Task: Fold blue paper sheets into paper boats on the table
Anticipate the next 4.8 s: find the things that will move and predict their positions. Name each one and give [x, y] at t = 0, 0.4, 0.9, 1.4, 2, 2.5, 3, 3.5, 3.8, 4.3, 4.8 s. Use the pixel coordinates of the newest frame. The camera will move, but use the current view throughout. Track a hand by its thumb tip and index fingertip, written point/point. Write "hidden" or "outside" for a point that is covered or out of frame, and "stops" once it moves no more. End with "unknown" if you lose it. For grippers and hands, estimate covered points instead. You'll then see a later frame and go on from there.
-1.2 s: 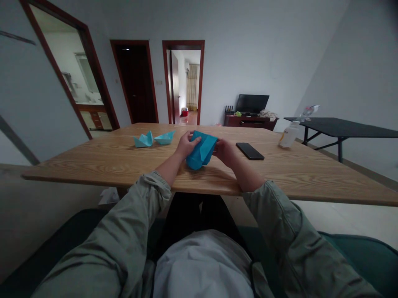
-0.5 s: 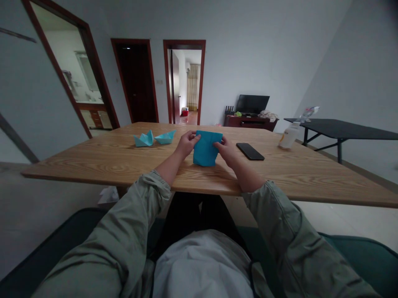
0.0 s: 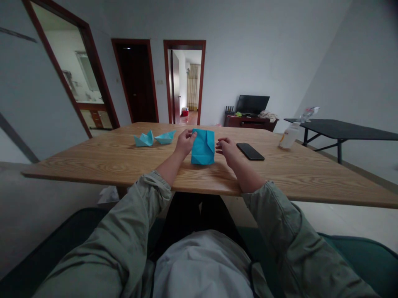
blue paper sheet: [203, 147] [202, 148] [204, 146] [211, 137] [216, 140] [221, 142] [216, 146] [209, 155] [206, 158] [208, 153] [207, 148]
left hand: [197, 132]/[196, 133] [196, 132]/[196, 133] [197, 133]/[195, 128] [217, 146]/[212, 133] [202, 141]/[201, 140] [208, 146]/[210, 147] [211, 142]/[208, 137] [206, 160]/[207, 157] [202, 161]/[207, 154] [196, 152]/[199, 151] [195, 136]/[194, 135]
right hand: [219, 144]/[219, 140] [215, 145]/[213, 142] [207, 144]/[205, 141] [207, 149]/[208, 142] [211, 149]/[216, 142] [210, 150]/[208, 145] [209, 151]/[207, 144] [216, 155]/[215, 156] [211, 157]/[209, 151] [221, 156]/[219, 154] [226, 142]/[225, 143]

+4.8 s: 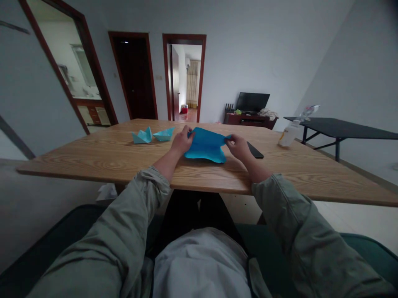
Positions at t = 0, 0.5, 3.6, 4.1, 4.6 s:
blue paper sheet: [206, 146] [212, 158] hidden [207, 154] [201, 160]

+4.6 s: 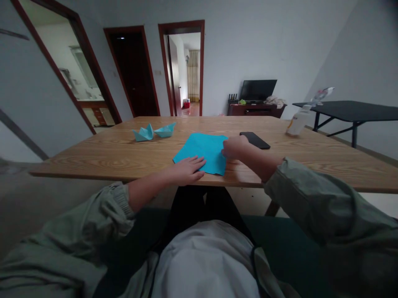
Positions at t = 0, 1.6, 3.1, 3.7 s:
blue paper sheet: [203, 152] [215, 154] [209, 143] [210, 145]
left hand: [204, 174]/[209, 163] [199, 142]/[193, 143] [179, 128]/[181, 128] [180, 131]/[180, 129]

